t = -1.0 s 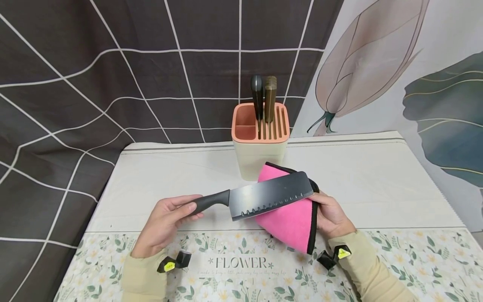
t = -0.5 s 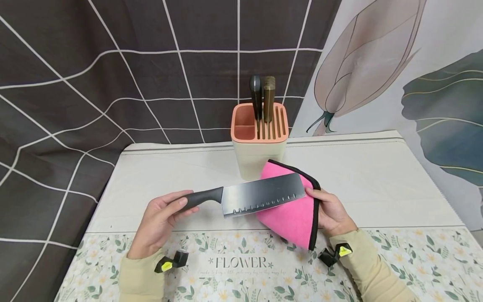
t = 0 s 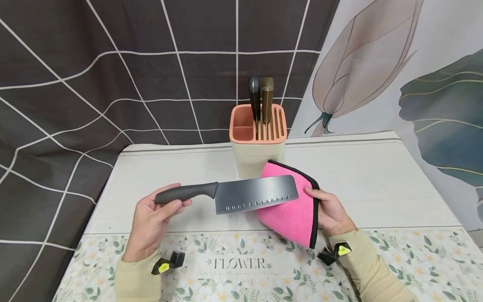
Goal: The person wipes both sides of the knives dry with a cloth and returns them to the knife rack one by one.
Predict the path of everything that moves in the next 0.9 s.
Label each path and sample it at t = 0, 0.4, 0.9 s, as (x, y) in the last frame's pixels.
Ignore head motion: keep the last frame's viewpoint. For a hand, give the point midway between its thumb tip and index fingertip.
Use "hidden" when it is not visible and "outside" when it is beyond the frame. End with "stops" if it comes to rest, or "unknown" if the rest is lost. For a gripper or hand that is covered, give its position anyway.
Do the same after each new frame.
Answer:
black cleaver knife: (229, 195) (223, 188) (219, 170)
left hand: (183, 194) (176, 184) (179, 160)

